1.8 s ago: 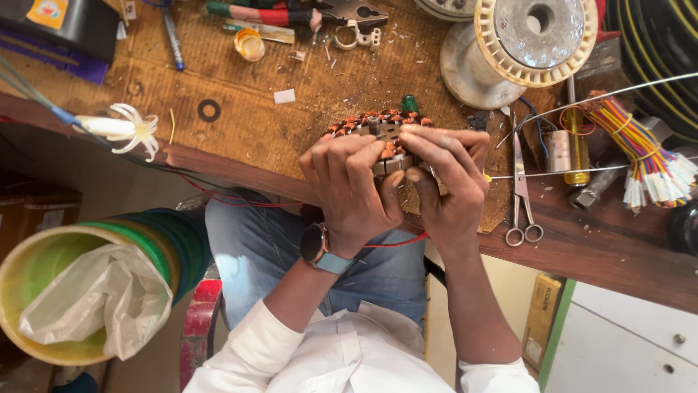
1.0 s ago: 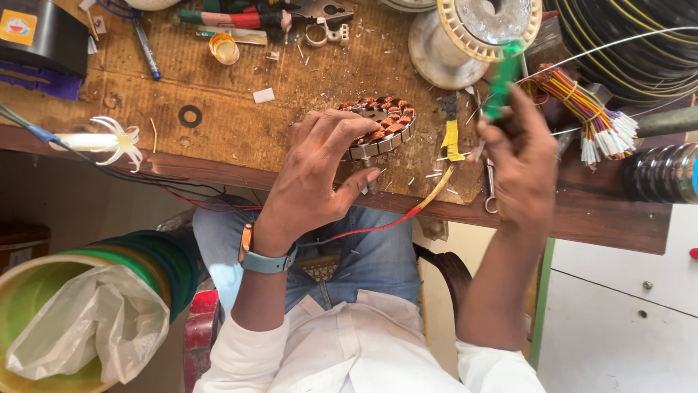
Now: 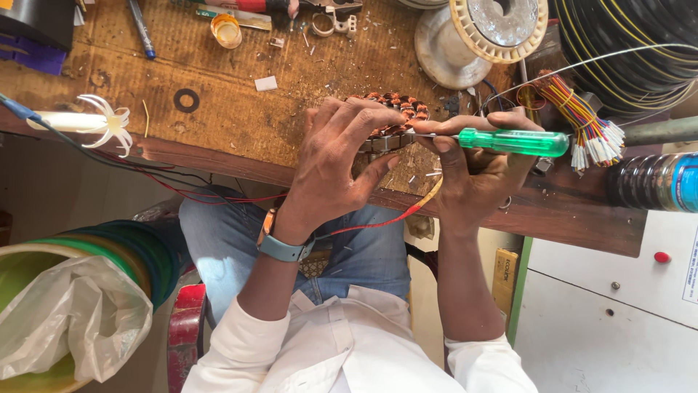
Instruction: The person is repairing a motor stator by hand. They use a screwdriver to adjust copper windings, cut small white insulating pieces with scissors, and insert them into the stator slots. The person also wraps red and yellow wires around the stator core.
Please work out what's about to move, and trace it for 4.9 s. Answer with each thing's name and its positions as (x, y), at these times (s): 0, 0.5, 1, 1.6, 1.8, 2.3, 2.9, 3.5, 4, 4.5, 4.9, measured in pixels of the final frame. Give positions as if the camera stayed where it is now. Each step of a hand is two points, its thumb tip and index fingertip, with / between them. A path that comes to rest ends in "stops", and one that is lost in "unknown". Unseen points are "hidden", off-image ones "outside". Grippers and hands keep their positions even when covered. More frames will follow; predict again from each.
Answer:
copper-wound motor stator: (386, 124) (386, 123) (386, 122) (385, 124) (385, 125) (384, 125) (381, 125) (377, 127) (378, 125) (373, 125) (369, 127)
green-handled screwdriver: (485, 140) (470, 133) (456, 132) (475, 160) (469, 179) (463, 161) (448, 171) (501, 138) (478, 117) (461, 117) (462, 110)
left hand: (396, 163)/(400, 115) (390, 155)/(406, 118) (384, 157)/(406, 117) (388, 169)/(405, 116) (392, 171)/(404, 118) (399, 158)/(403, 117) (393, 154)/(395, 120) (379, 163)/(382, 99) (387, 162)/(399, 112) (380, 160)/(396, 111) (379, 162)/(392, 113)
right hand: (442, 129)/(493, 116) (427, 128)/(467, 111) (417, 130)/(444, 114) (438, 145)/(467, 138) (437, 165)/(464, 162) (426, 154)/(447, 142) (418, 155)/(430, 145) (471, 134)/(486, 122) (436, 120)/(450, 101) (418, 120)/(426, 99) (421, 124)/(435, 102)

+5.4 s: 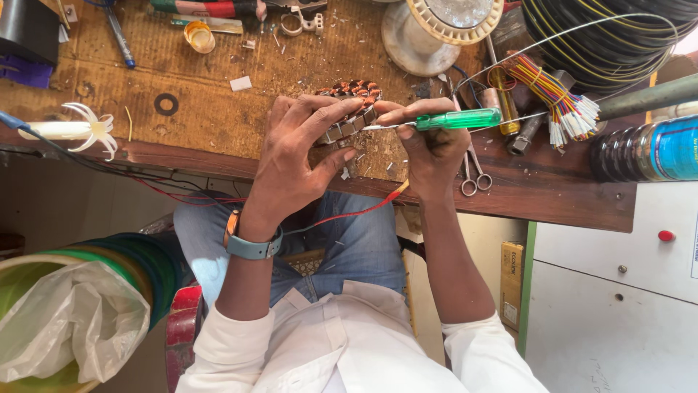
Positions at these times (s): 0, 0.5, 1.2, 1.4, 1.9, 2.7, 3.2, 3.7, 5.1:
copper-wound motor stator: (344, 112) (348, 112) (345, 111) (348, 110) (294, 98) (452, 131) (396, 147) (335, 128) (333, 128)
green-handled screwdriver: (434, 122) (433, 130) (436, 148) (445, 98) (349, 107) (349, 107) (236, 56) (249, 58) (249, 58)
left hand: (354, 156)/(356, 101) (355, 150)/(358, 105) (350, 145)/(354, 96) (356, 145)/(358, 92) (273, 78)/(261, 62) (328, 133)/(330, 119) (293, 96)/(284, 68) (319, 156)/(318, 101) (249, 275)/(251, 257)
right hand: (399, 127)/(411, 108) (398, 128)/(410, 118) (408, 131)/(419, 125) (422, 117)/(427, 105) (389, 152)/(395, 113) (485, 110)/(499, 93) (403, 125)/(431, 117) (442, 112)/(437, 115) (409, 194)/(409, 193)

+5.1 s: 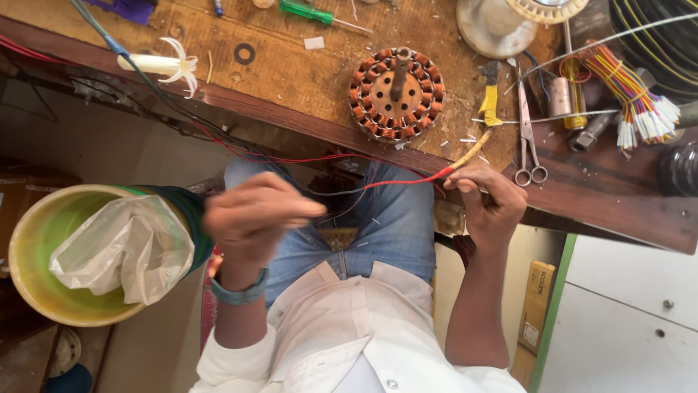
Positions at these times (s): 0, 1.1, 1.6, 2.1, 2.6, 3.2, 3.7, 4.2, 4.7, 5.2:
metal scissors: (526, 129) (526, 129) (527, 161) (479, 240) (350, 243) (532, 213) (555, 159) (555, 150) stops
small white insulating piece: (314, 43) (309, 92) (262, 125) (293, 181) (334, 208) (325, 188) (371, 218) (402, 211) (410, 219) (400, 229)
left hand: (305, 216)/(309, 200) (317, 140)/(303, 100) (263, 126)/(258, 122) (285, 183)/(291, 173) (324, 207)/(329, 201) (314, 191)/(317, 176) (361, 216)/(364, 210) (397, 213)/(396, 206) (401, 222)/(397, 203) (400, 227)/(401, 217)
right hand: (460, 175)/(458, 175) (544, 176)/(548, 177) (521, 210)/(544, 188) (430, 270)/(427, 250) (366, 307)/(347, 269) (490, 265)/(495, 228) (570, 202)/(577, 179) (486, 199)/(497, 175) (422, 218)/(411, 210) (416, 221)/(396, 229)

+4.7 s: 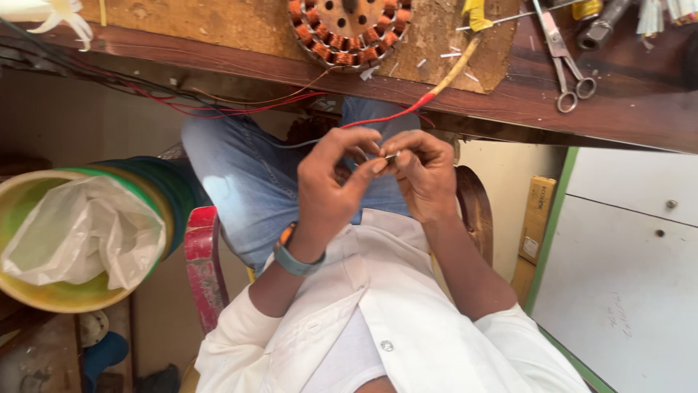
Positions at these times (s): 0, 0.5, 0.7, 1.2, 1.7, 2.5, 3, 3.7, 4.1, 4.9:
metal scissors: (556, 46) (556, 46) (556, 46) (559, 88) (435, 185) (396, 189) (580, 60) stops
small white insulating piece: (390, 157) (381, 170) (366, 158) (368, 153) (384, 151) (371, 144) (365, 147) (419, 133) (450, 125) (399, 53)
left hand: (380, 162)/(373, 140) (380, 167)/(380, 156) (361, 160)/(359, 155) (359, 153)/(364, 145) (377, 146)/(381, 144) (364, 135)/(369, 133) (352, 144)/(359, 140) (389, 165)/(391, 152) outside outside
right hand: (405, 154)/(392, 146) (398, 158)/(378, 169) (449, 153)/(433, 145) (559, 147)/(588, 114) (421, 252)/(415, 210) (412, 252)/(394, 229) (589, 114)/(613, 91) (447, 144)/(442, 137) (451, 125)/(460, 119) (410, 56)/(409, 46)

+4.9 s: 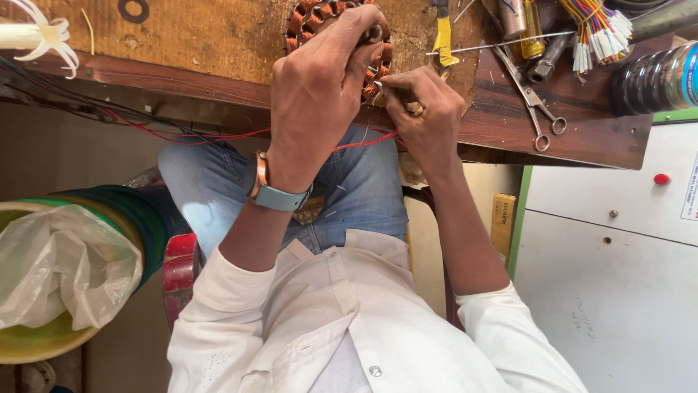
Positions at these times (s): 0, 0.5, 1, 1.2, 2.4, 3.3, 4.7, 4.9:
copper-wound motor stator: (339, 49) (342, 43) (346, 39) (346, 40) (352, 36) (338, 32) (337, 51) (337, 51)
metal scissors: (530, 97) (530, 97) (530, 97) (530, 97) (530, 97) (530, 97) (500, 150) (438, 211)
small white insulating piece: (378, 84) hidden hidden hidden hidden (434, 87) (411, 159) (415, 160)
left hand: (380, 39)/(375, 13) (395, 37)/(387, 7) (397, 43)/(391, 3) (386, 41)/outside (403, 42)/outside (385, 51)/(380, 4) (409, 152)/(409, 147) (412, 153)/(412, 149)
right hand: (388, 87)/(388, 79) (393, 88)/(393, 85) (391, 84)/(398, 84) (399, 81)/(407, 74) (406, 87)/(412, 73) (436, 90)/(446, 78) (473, 206)/(482, 177) (416, 258)/(412, 231)

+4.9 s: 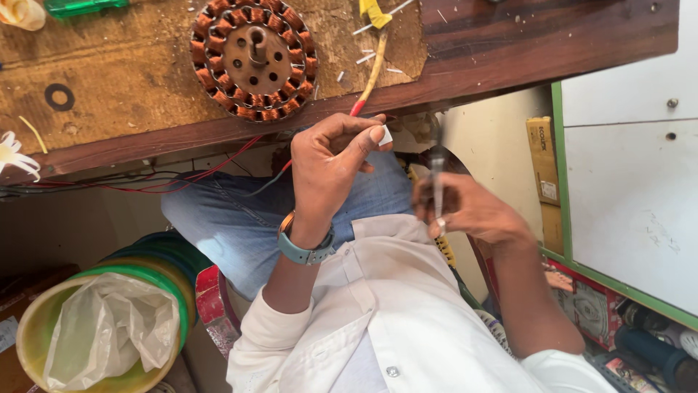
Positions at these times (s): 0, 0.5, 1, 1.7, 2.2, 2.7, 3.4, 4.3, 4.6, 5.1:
metal scissors: (437, 175) (401, 176) (481, 87) (483, 15) stops
small white insulating piece: (385, 135) (382, 140) (347, 131) (358, 143) (343, 83) (325, 72) hidden (352, 62) (347, 65) (343, 63)
left hand: (378, 130)/(380, 124) (375, 133)/(377, 131) (342, 130)/(343, 130) (345, 151)/(348, 145) (298, 120)/(278, 101) (281, 99)/(252, 64) (300, 100)/(274, 65) (300, 110)/(281, 76) stops
right hand: (426, 231)/(418, 202) (412, 247)/(394, 215) (497, 157)/(497, 118) (360, 156)/(357, 133) (354, 81)/(353, 73) (336, 74)/(331, 64) (340, 68)/(337, 65) (357, 51)/(351, 50) (353, 50)/(350, 50) (342, 49)/(335, 23)

